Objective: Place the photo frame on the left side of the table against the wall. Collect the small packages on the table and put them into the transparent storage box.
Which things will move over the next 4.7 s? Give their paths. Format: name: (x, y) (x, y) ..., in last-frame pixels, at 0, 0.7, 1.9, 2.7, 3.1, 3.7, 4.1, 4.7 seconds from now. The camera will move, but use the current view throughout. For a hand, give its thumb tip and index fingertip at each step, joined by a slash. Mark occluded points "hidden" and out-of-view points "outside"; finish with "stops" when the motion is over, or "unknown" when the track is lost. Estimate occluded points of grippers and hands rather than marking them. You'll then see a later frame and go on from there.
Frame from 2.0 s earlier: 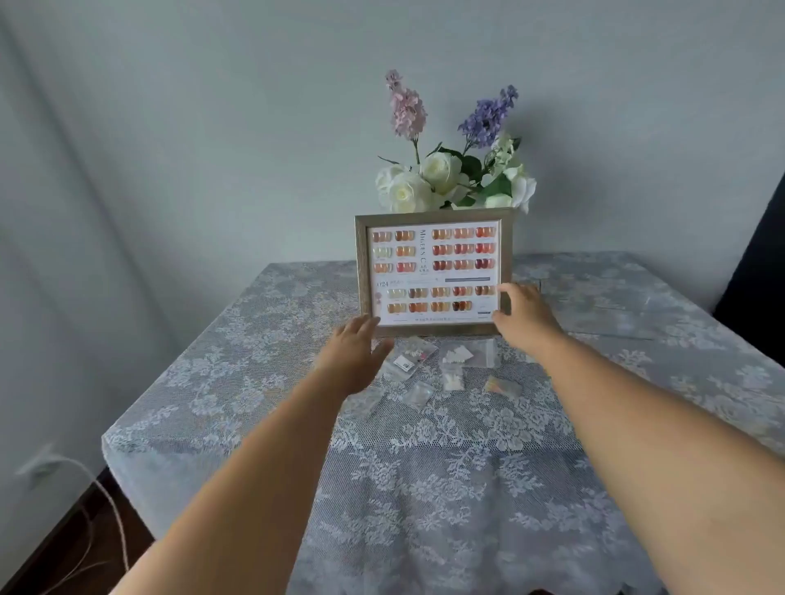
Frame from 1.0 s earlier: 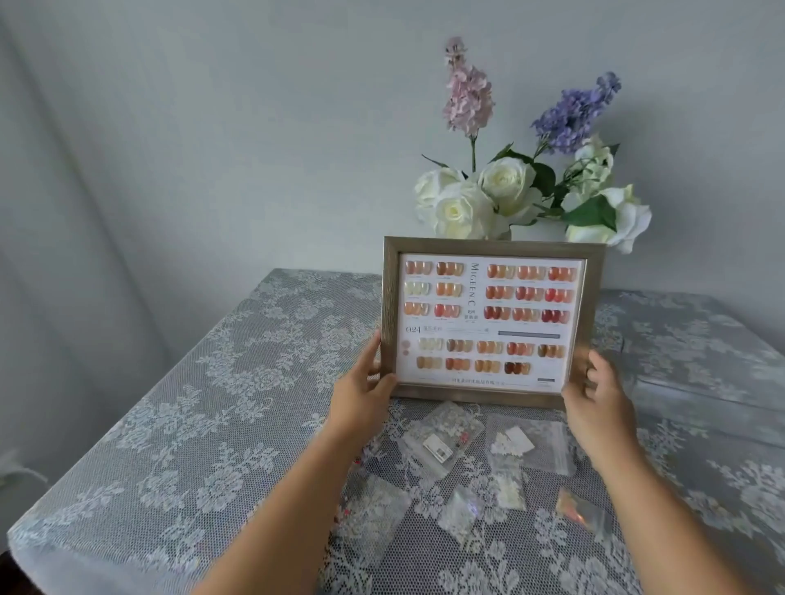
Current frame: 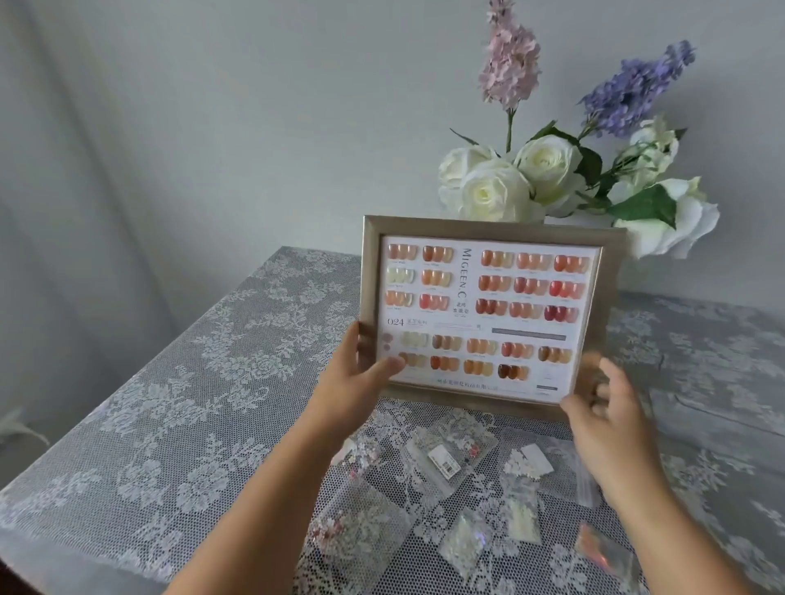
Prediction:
gold photo frame with nail color chart: (486, 318) (292, 261) (357, 214) (357, 231) (358, 233) (354, 228) stops
small clear packet with white label: (358, 451) (358, 451) (358, 451) (358, 451) (358, 451) (358, 451) (358, 451) (336, 420)
left hand: (400, 360)/(392, 337) (213, 295)/(208, 292) (294, 233)/(295, 218) (291, 249)/(299, 241) (295, 256)/(295, 246) (324, 339)/(329, 306) (341, 465)/(359, 395) (342, 427)/(349, 417)
right hand: (559, 391)/(593, 354) (373, 305)/(378, 285) (416, 260)/(424, 240) (421, 270)/(427, 252) (421, 275)/(427, 257) (421, 297)/(418, 285) (434, 457)/(403, 399) (462, 472)/(427, 420)

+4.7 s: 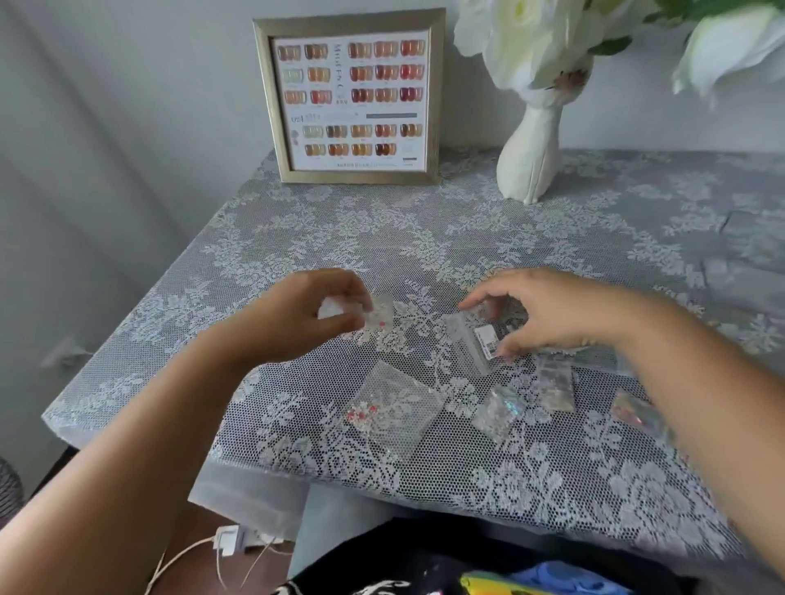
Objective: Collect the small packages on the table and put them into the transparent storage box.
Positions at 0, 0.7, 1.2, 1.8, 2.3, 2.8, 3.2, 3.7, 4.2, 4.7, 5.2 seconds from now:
small clear packet with white label: (358, 314) (644, 220) outside hidden hidden hidden hidden hidden hidden hidden hidden
clear packet with barcode label: (487, 336) (710, 271) outside hidden hidden hidden hidden hidden hidden hidden hidden
large clear packet with red beads: (391, 409) (391, 409) (391, 409) (391, 409) (391, 409) (391, 409) (391, 409) (407, 374) (723, 257) outside hidden
clear zip packet with white pieces: (591, 358) (591, 358) (591, 358) (591, 358) (591, 358) (591, 358) (591, 358) (621, 302) outside outside hidden
transparent storage box: (748, 270) (748, 270) (748, 270) (782, 284) outside outside stops
left hand: (365, 319)/(372, 309) (625, 225)/(648, 198) outside outside/(778, 206) outside/(745, 213) (523, 394)/(517, 304) (415, 460)/(443, 364) (413, 346)/(440, 340) (697, 220)/(731, 225) outside (781, 290)/outside
right hand: (492, 355)/(454, 307) (765, 244)/(736, 228) outside outside outside (649, 355)/(628, 300) (585, 368)/(569, 294) (653, 312)/(637, 299) outside outside outside

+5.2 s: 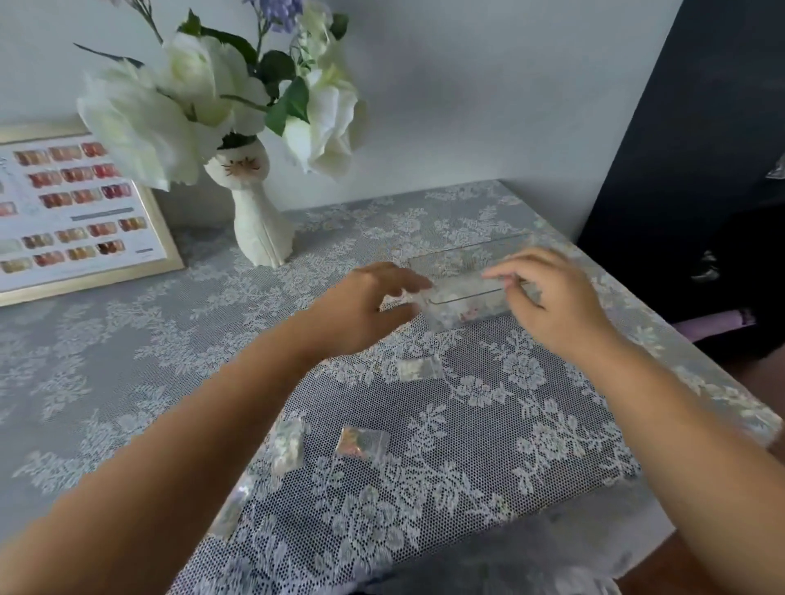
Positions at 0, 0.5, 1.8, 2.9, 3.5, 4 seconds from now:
tiny packet of cream beads: (287, 447) (287, 447) (449, 273) hidden hidden hidden
tiny packet of white beads: (418, 368) (419, 367) (538, 257) hidden hidden hidden
tiny packet of iridescent sequins: (232, 508) (232, 508) hidden (231, 489) (242, 472) (379, 317)
tiny packet of orange sequins: (362, 443) (362, 443) (362, 443) (359, 441) (346, 452) (489, 285)
left hand: (416, 306)/(428, 286) (289, 467)/(301, 407) (453, 266)/(455, 260) (247, 528)/(246, 459) (252, 507)/(242, 461) (384, 321)/(392, 314)
right hand: (503, 281)/(485, 270) (415, 378)/(407, 347) (529, 251)/(517, 252) (356, 460)/(351, 413) (344, 473)/(358, 457) (490, 288)/(478, 275)

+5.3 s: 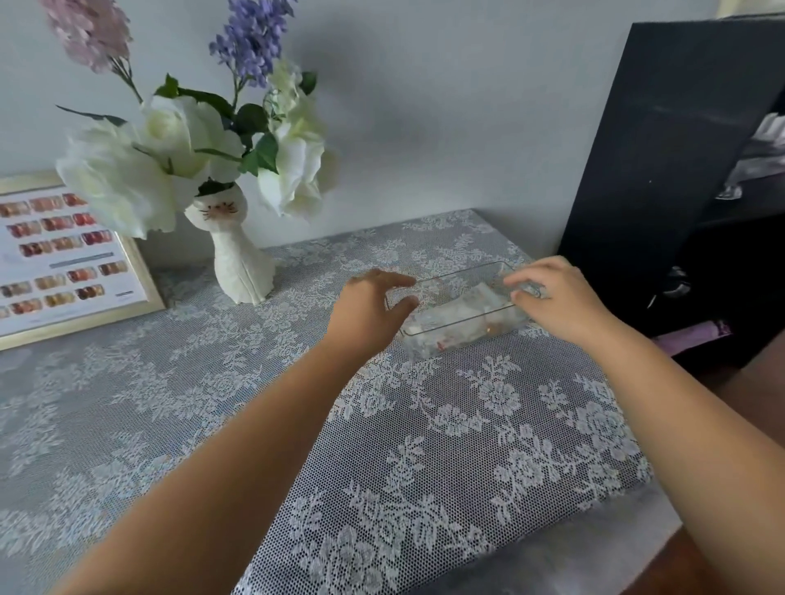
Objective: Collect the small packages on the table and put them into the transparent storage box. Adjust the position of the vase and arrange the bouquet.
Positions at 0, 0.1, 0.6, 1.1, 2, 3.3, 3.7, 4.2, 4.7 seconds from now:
transparent storage box: (461, 309) (461, 309) (470, 304) (489, 301) (479, 303) (479, 303) (479, 303) (479, 303) hidden
white cat-shaped vase: (235, 249) (235, 249) (235, 249) (235, 249) (235, 249) (225, 229) (205, 226) stops
bouquet of white roses and lilacs: (199, 133) (199, 133) (199, 133) (199, 133) (199, 133) (223, 126) (214, 124) (192, 110) (188, 74)
left hand: (416, 296)/(413, 277) (412, 307)/(400, 280) (434, 334)/(401, 272) (457, 326)/(419, 273) (231, 297)/(208, 281) (233, 261)/(218, 239) (197, 224)/(164, 216) (155, 181)/(90, 123) (141, 118)/(108, 80)
right hand: (513, 292)/(501, 281) (516, 291)/(507, 275) (531, 285)/(532, 269) (547, 276)/(548, 265) (331, 257)/(318, 242) (242, 261)/(255, 231) (248, 224)/(259, 217) (227, 175)/(257, 104) (172, 82)/(209, 45)

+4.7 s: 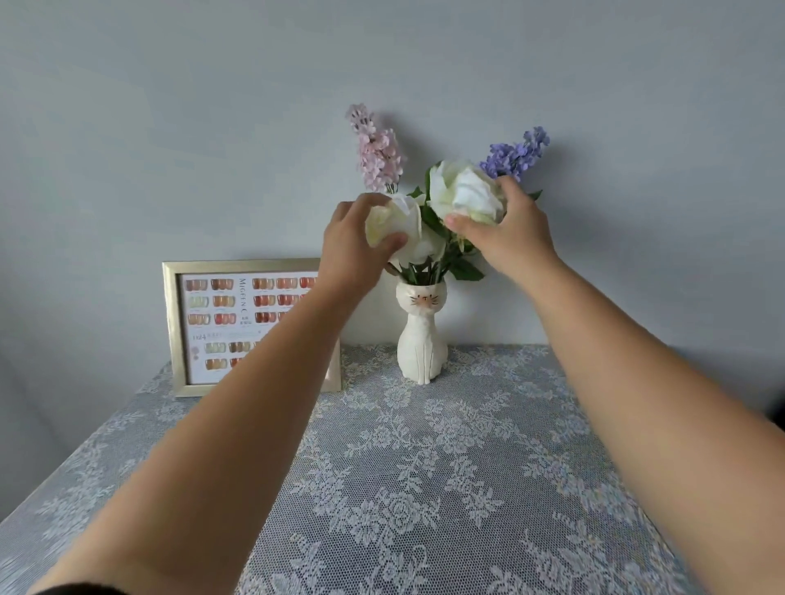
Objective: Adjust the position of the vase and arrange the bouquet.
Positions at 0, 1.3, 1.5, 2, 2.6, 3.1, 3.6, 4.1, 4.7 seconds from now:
bouquet of white roses and lilacs: (438, 199) (434, 223) (431, 222) (435, 223) (436, 226) (444, 229) (434, 227) stops
left hand: (402, 237)/(387, 204) (419, 251)/(395, 216) (427, 248)/(401, 210) (407, 244)/(389, 210) (358, 223)/(365, 224) (363, 223)/(375, 232) (393, 209)/(398, 212) (408, 177)/(393, 195) (412, 211)/(405, 222)
right hand: (448, 215)/(478, 184) (477, 223)/(496, 208) (463, 223)/(473, 220) (470, 248)/(482, 254) (481, 200)/(483, 211) (464, 213)/(468, 215) (458, 203)/(461, 195) (451, 185)/(460, 171) (444, 200)/(454, 189)

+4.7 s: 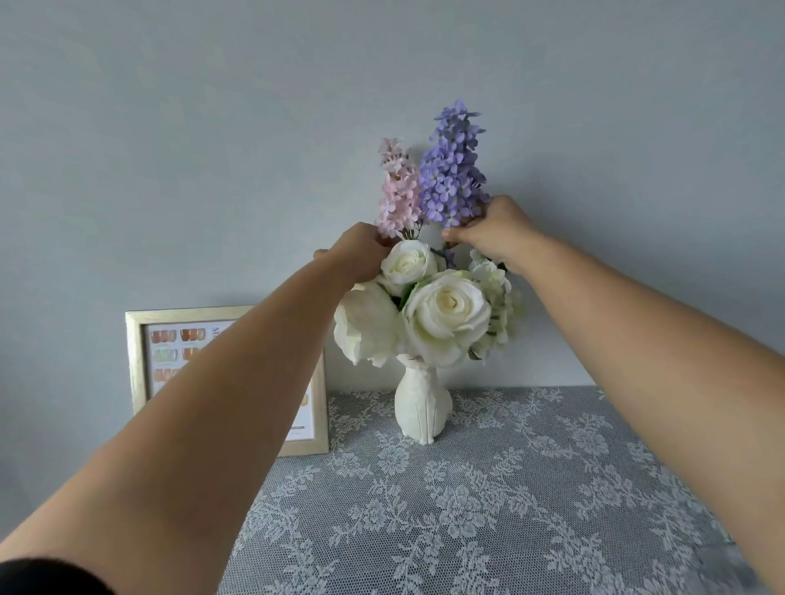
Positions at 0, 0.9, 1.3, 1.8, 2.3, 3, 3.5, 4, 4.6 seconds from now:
left hand: (402, 249)/(395, 260) (384, 275)/(376, 279) (376, 272)/(379, 282) (355, 269)/(358, 260) (421, 246)/(393, 277) (369, 278)/(355, 263) (362, 279)/(348, 263) (341, 386)/(321, 339) (389, 391)/(349, 342)
right hand: (438, 236)/(448, 223) (432, 260)/(445, 251) (436, 265)/(448, 259) (482, 264)/(486, 242) (463, 272)/(456, 254) (430, 307)/(449, 266) (456, 283)/(468, 251) (574, 363)/(586, 315) (458, 376)/(469, 318)

